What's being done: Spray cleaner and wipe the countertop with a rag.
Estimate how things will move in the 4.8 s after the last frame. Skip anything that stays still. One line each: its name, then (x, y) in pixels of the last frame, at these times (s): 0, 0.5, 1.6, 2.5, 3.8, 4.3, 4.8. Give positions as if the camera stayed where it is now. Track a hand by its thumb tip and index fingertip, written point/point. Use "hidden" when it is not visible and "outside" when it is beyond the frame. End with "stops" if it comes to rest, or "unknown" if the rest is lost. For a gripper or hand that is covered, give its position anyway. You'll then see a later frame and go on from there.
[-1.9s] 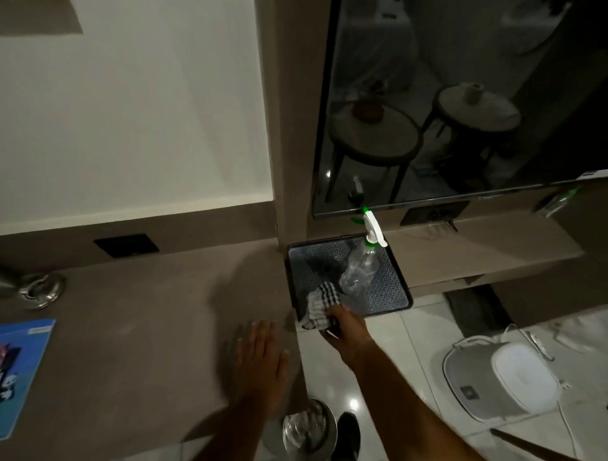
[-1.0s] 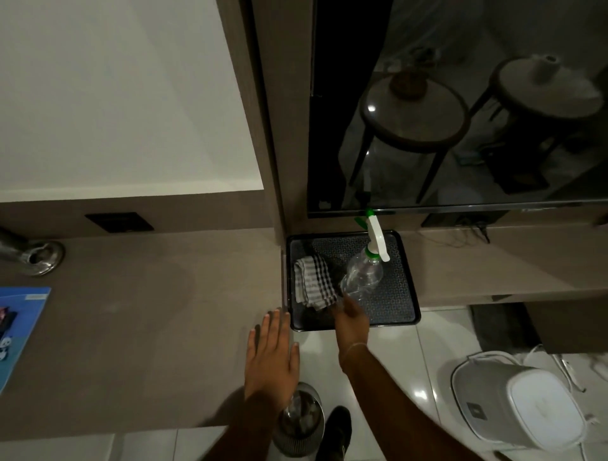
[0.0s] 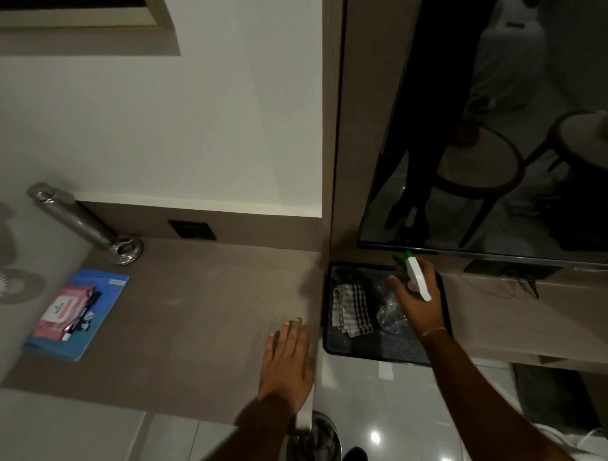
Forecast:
clear spray bottle: (401, 299) (410, 309) (301, 439) (225, 409) outside outside (322, 444)
left hand: (311, 352)/(304, 321) (284, 353)/(273, 321) (157, 376)/(171, 343) (75, 400)/(80, 377) (144, 364)/(150, 342) (154, 363)/(158, 337) (174, 363)/(175, 355)
right hand: (390, 280)/(403, 262) (404, 280)/(407, 264) (255, 364)/(262, 384) (156, 345)/(166, 356) (273, 441)/outside (229, 407)/(221, 428) (301, 364)/(294, 385)

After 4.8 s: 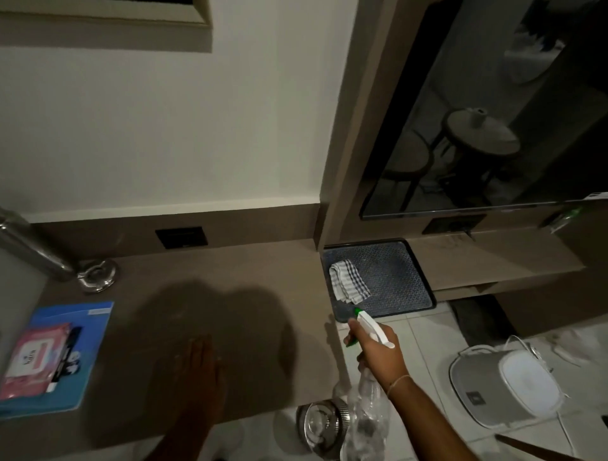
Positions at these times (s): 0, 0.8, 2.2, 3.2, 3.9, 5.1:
checkered rag: (349, 281) (349, 281) (345, 279) (272, 280) (248, 327) (285, 318)
clear spray bottle: (369, 392) (409, 265) (421, 275) stops
left hand: (226, 360)/(213, 359) (317, 329)/(296, 307) (262, 350)/(252, 328) (165, 395)/(152, 377) (173, 396)/(157, 379) (69, 428)/(52, 414)
right hand: (355, 319)/(354, 338) (429, 236)/(432, 221) (348, 282)/(354, 285) (240, 292)/(245, 274) (228, 329)/(231, 312) (263, 318)/(272, 299)

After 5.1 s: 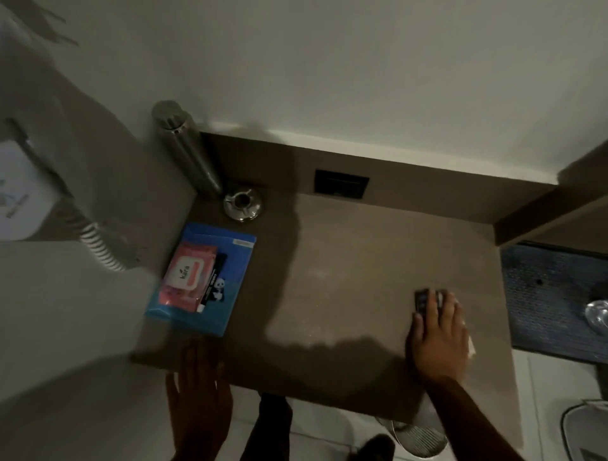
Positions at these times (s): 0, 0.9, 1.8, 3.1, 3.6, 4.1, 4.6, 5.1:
checkered rag: (442, 318) (322, 228) (290, 214) (295, 317) (386, 355) (471, 390) (364, 252) (275, 294)
left hand: (219, 364)/(203, 340) (206, 346)/(175, 336) (229, 343)/(192, 351) unknown
right hand: (423, 314)/(435, 292) (306, 246)/(313, 225) (279, 227)/(282, 207) (280, 353)/(281, 316) unknown

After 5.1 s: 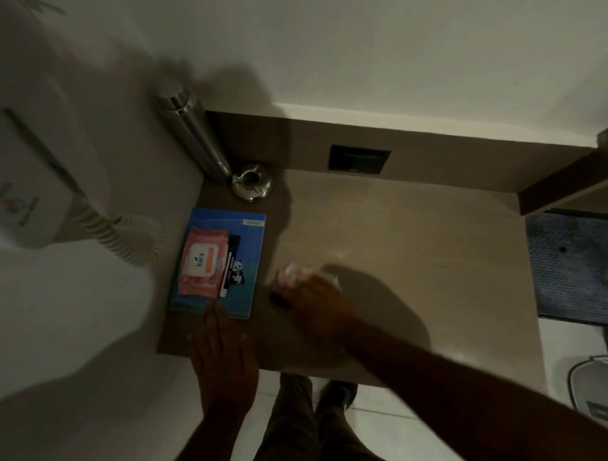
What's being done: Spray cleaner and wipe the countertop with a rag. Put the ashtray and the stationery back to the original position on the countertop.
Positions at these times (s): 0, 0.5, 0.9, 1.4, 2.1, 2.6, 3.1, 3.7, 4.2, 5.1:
checkered rag: (304, 282) (293, 269) (394, 337) (497, 309) (418, 302) (542, 318) (547, 254) stops
left hand: (243, 338)/(217, 311) (225, 360)/(202, 328) (254, 331)/(233, 296) (305, 318)/(300, 282) (379, 291)/(372, 248) (498, 336)/(486, 295) (566, 346)/(549, 300) (448, 310)/(414, 276) (257, 266)/(225, 247) (282, 188)/(247, 175)
right hand: (290, 296)/(283, 271) (264, 298)/(266, 267) (368, 361)/(373, 325) (480, 313)/(495, 289) (429, 291)/(411, 285) (598, 332)/(581, 318) outside/(603, 278) (483, 295)/(469, 251) (338, 266)/(338, 229) (364, 256)/(371, 228)

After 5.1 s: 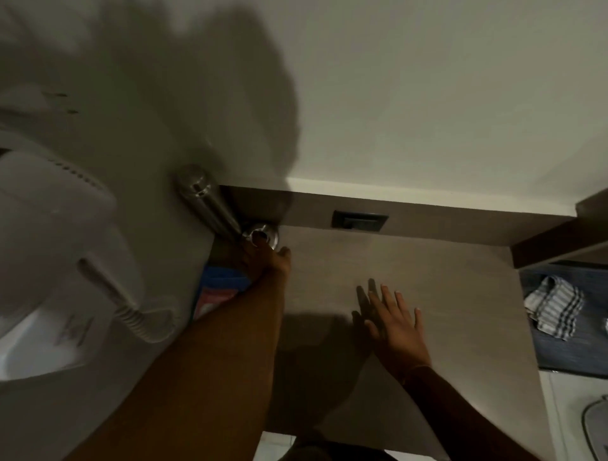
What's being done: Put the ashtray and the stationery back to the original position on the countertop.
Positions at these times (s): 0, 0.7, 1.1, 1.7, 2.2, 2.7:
round steel ashtray: (261, 237) (342, 280) (447, 290) (498, 270) (489, 272) (489, 272)
blue notebook with pink wipes pack and marker: (219, 290) (219, 290) (219, 290) (219, 290) (234, 318) (245, 323)
left hand: (289, 248)/(257, 236) (363, 309)/(345, 289) (425, 333)/(420, 277) (289, 322)/(274, 295) (238, 362)/(220, 369) (229, 358)/(218, 356)
right hand: (368, 317)/(374, 288) (374, 288)/(376, 272) (462, 298)/(466, 297) (497, 279)/(496, 286) (317, 307)/(313, 293) (292, 349)/(284, 328)

